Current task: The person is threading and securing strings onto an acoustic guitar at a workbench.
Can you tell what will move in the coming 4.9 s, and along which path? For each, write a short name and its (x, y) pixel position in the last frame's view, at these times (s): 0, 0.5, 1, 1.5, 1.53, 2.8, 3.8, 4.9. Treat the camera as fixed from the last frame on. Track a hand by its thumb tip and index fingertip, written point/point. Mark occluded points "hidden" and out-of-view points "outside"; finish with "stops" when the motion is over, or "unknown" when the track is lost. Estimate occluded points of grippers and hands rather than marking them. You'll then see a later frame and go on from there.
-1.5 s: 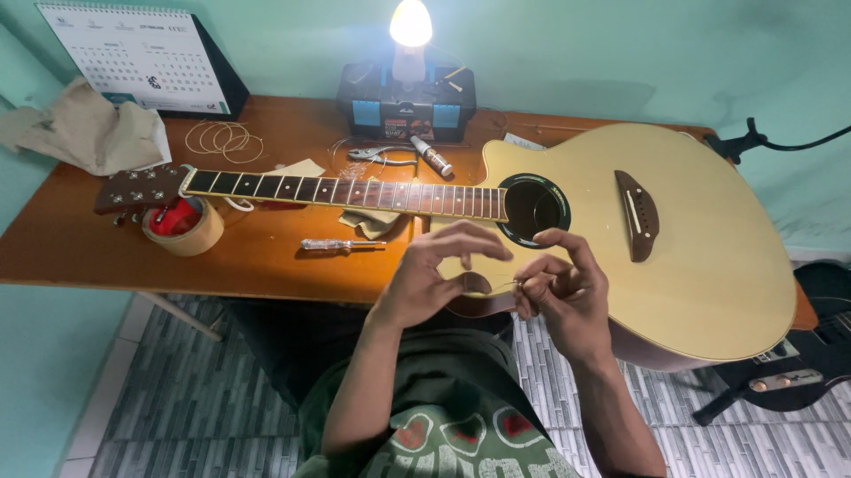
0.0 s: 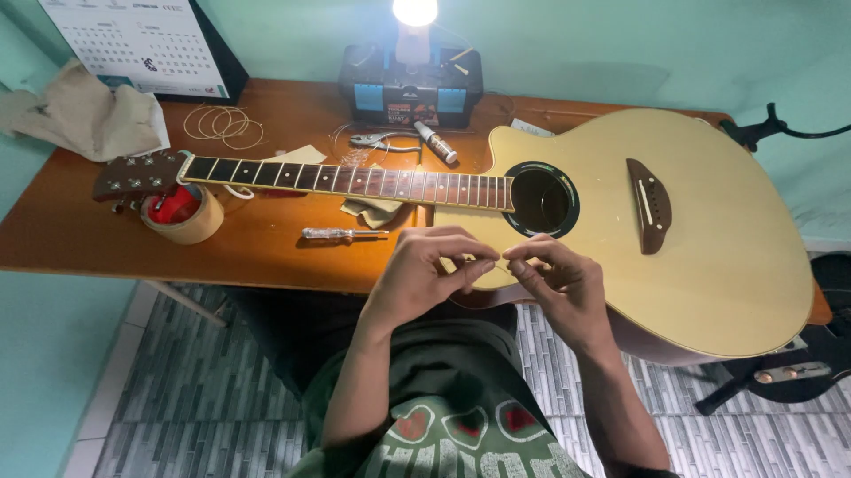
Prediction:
thin metal guitar string: (503, 262) (504, 257) (506, 260) (507, 258) (507, 258) (512, 257) (493, 246) (494, 240)
left hand: (493, 263)/(500, 255) (495, 256)/(502, 259) (499, 254)/(498, 263) (494, 248)/(493, 267) (493, 248)/(493, 267) (501, 250)/(501, 267) (492, 257)/(503, 273) (499, 276)/(509, 277)
right hand: (504, 266)/(500, 254) (513, 266)/(503, 260) (514, 266)/(499, 264) (514, 268)/(501, 263) (513, 269)/(501, 263) (517, 261)/(508, 256) (522, 272)/(508, 272) (517, 274)/(515, 273)

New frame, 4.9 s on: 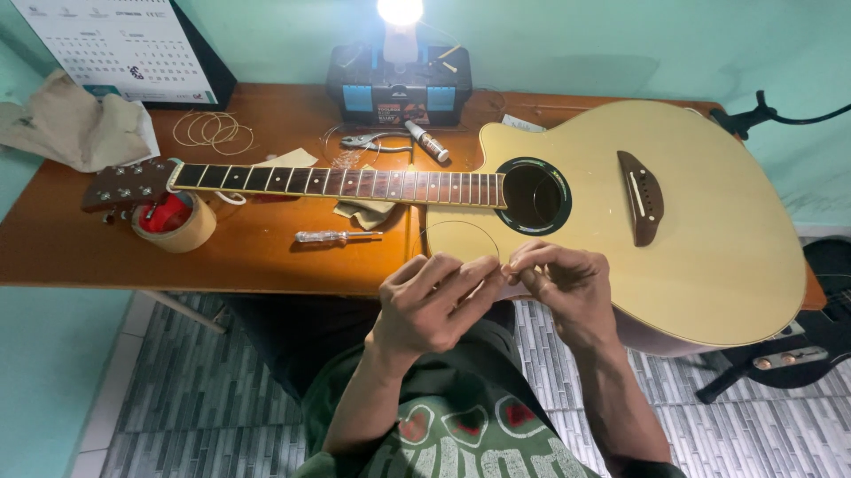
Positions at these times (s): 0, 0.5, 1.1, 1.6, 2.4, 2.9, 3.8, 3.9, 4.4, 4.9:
thin metal guitar string: (487, 236) (488, 237) (485, 243) (486, 242) (489, 241) (492, 243) (492, 265) (493, 269) (487, 252) (489, 247)
left hand: (493, 273)/(503, 274) (488, 262)/(502, 268) (476, 259)/(508, 277) (482, 265)/(507, 275) (489, 266)/(511, 276) (500, 270)/(514, 276) (471, 301)/(505, 289) (467, 310)/(506, 293) (483, 284)/(512, 286) (500, 283)/(510, 285)

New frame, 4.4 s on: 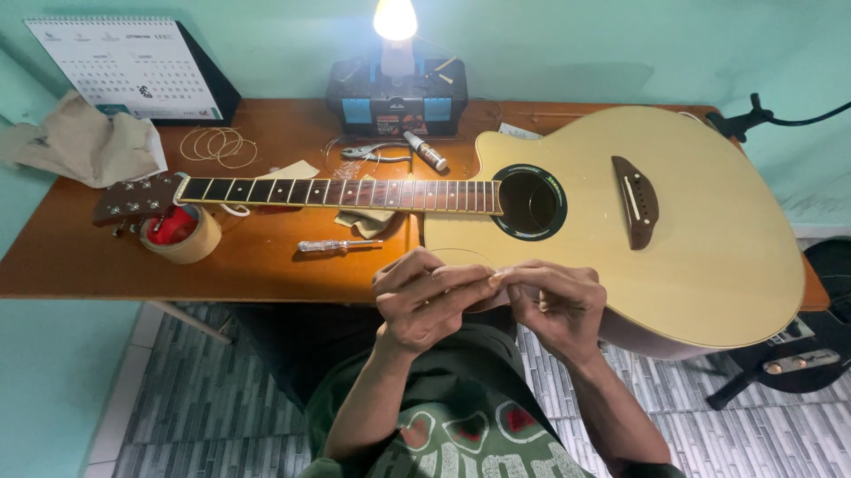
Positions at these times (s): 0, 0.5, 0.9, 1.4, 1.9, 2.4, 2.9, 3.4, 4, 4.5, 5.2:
thin metal guitar string: (479, 256) (481, 252) (484, 270) (491, 268) (488, 272) (484, 313) (477, 322) (474, 339) (477, 340) (484, 273) (479, 238)
left hand: (473, 287)/(502, 288) (491, 285)/(502, 288) (469, 259)/(478, 272) (485, 255)/(482, 252) (480, 260)/(484, 273) (472, 276)/(488, 311) (473, 286)/(485, 323) (464, 299)/(475, 340) (473, 306)/(481, 330) (485, 266)/(485, 260) (491, 248)/(497, 244)
right hand: (504, 280)/(497, 281) (509, 273)/(501, 272) (515, 287)/(520, 251) (502, 261)/(519, 258) (511, 273)/(509, 269) (505, 319)/(490, 324) (493, 342)/(483, 339) (479, 356)/(472, 354) (479, 339)/(471, 331) (473, 293)/(475, 277) (479, 291)/(470, 272)

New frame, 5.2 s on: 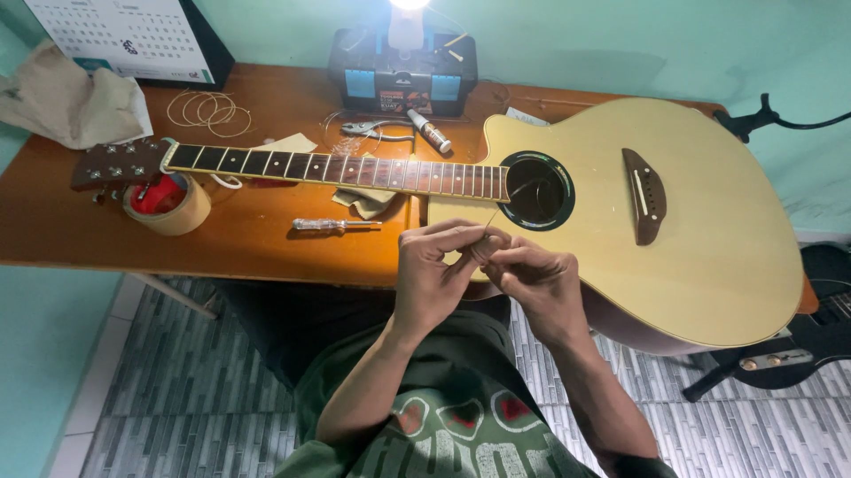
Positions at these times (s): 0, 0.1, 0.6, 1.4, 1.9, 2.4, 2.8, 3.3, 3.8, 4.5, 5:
thin metal guitar string: (489, 226) (488, 229) (536, 248) (503, 224) (494, 243) (508, 252) (512, 250) (510, 251) (513, 257) (526, 254) (509, 262)
left hand: (503, 238)/(509, 234) (501, 237)/(509, 236) (501, 239)/(507, 236) (492, 238)/(502, 226) (482, 229)/(477, 233) (497, 253)/(500, 250) (500, 251)/(502, 254) (490, 248)/(502, 253) (499, 256)/(507, 261) (513, 265)/(516, 249) (504, 265)/(506, 259)
right hand: (484, 280)/(476, 261) (482, 281)/(476, 259) (481, 277)/(480, 262) (485, 270)/(476, 254) (509, 254)/(501, 251) (501, 263)/(509, 254) (511, 258)/(514, 247) (510, 256)/(511, 246) (514, 263)/(512, 255) (537, 252)/(534, 247) (518, 259)/(518, 258)

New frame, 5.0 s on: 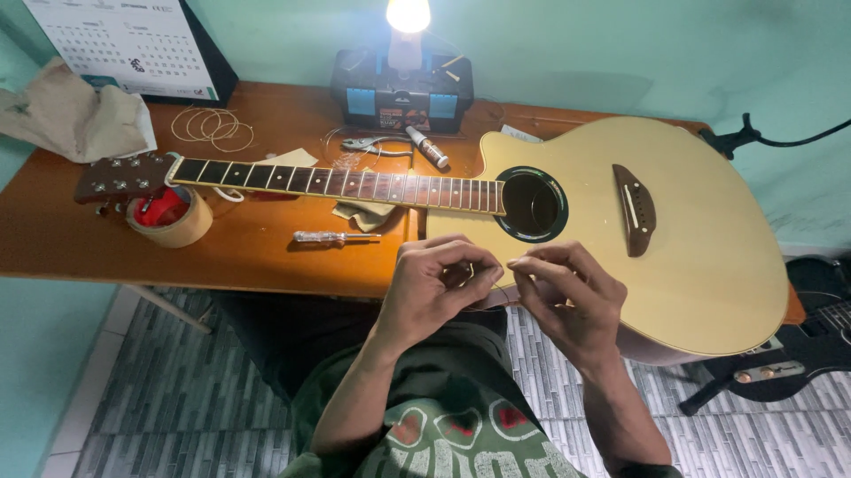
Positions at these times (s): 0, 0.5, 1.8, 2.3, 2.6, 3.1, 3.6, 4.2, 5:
thin metal guitar string: (505, 270) (503, 284) (491, 279) (495, 272) (502, 260) (498, 268) (503, 269) (501, 260) (501, 295)
left hand: (501, 272)/(502, 266) (501, 281)/(503, 280) (490, 279)/(491, 277) (495, 264)/(496, 264) (503, 269)/(502, 253) (491, 251)/(495, 247) (484, 251)/(496, 242) (497, 258)/(498, 256) (503, 273)/(502, 275)
right hand: (514, 267)/(514, 266) (520, 268)/(518, 283) (505, 288)/(498, 284) (499, 270)/(499, 263) (502, 264)/(499, 257) (507, 259)/(508, 251) (506, 260)/(516, 240) (504, 262)/(508, 242) (518, 283)/(504, 272)

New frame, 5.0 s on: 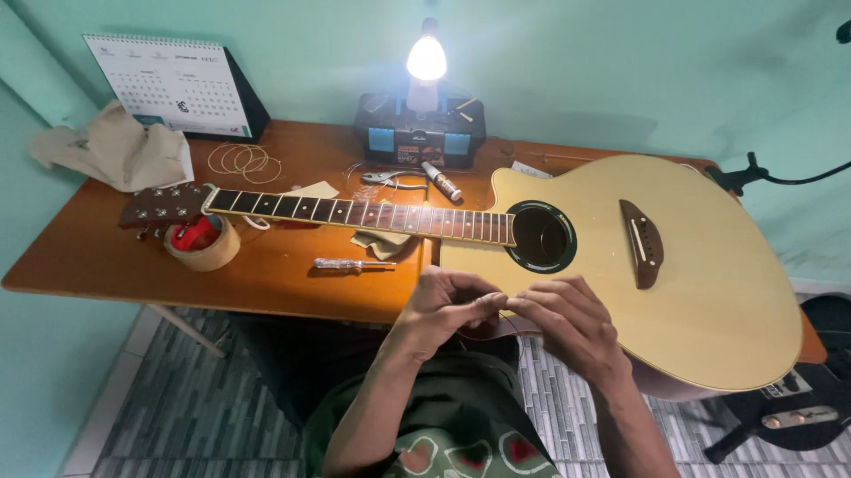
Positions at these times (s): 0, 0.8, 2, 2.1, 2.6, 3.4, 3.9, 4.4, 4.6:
thin metal guitar string: (509, 323) (505, 298) (506, 304) (506, 307) (492, 313) (503, 281) (515, 285) (518, 279) (521, 280)
left hand: (512, 301)/(510, 303) (473, 253)/(483, 225) (497, 278)/(498, 282) (496, 294)/(497, 294) (491, 285)/(495, 289) (494, 271)/(500, 279) (509, 288)/(511, 287) (508, 280)/(514, 275) (511, 282)/(518, 275)
right hand: (525, 311)/(512, 301) (536, 267)/(524, 245) (550, 277)/(516, 269) (537, 276)/(512, 272) (530, 285)/(530, 281) (513, 298)/(497, 277) (519, 281)/(511, 285) (527, 280)/(517, 278) (536, 279)/(526, 273)

